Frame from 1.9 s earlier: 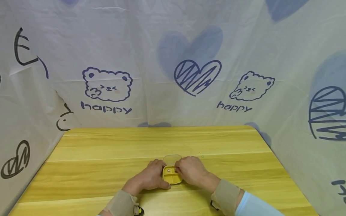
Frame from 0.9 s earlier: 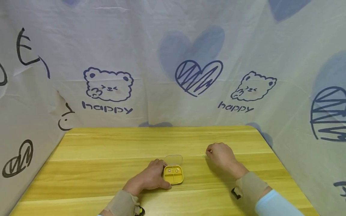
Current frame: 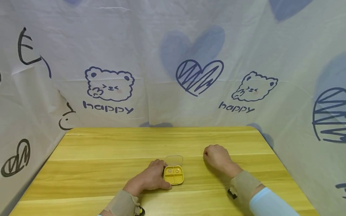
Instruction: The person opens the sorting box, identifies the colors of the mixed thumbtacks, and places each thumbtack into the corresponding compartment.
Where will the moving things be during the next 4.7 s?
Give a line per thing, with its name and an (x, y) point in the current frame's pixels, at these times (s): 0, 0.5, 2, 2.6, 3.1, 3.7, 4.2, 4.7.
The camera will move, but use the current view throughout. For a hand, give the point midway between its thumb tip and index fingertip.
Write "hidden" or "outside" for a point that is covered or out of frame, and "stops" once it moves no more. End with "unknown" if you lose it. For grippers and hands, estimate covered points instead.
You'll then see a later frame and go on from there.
right hand: (202, 154) (202, 154) (202, 152) (196, 149) stops

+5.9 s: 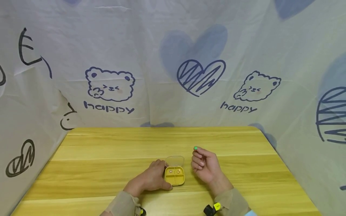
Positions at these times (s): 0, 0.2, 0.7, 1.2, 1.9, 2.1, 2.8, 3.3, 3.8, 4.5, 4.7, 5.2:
green thumbtack: (196, 148) (192, 149) (176, 168) hidden hidden hidden (170, 180) stops
right hand: (195, 147) (193, 149) (176, 165) (171, 173) (171, 173) (170, 174) (187, 159) (204, 148) (202, 150) stops

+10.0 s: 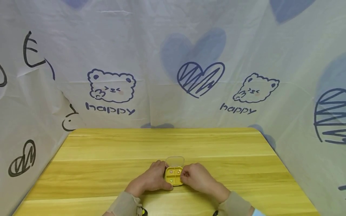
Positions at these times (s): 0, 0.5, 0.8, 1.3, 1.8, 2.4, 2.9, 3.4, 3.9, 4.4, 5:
clear hinged lid of the yellow sorting box: (175, 161) (175, 161) (175, 161) (175, 162) (175, 170) (175, 175) stops
right hand: (180, 175) (183, 168) (186, 159) (183, 156) (180, 165) (178, 170) stops

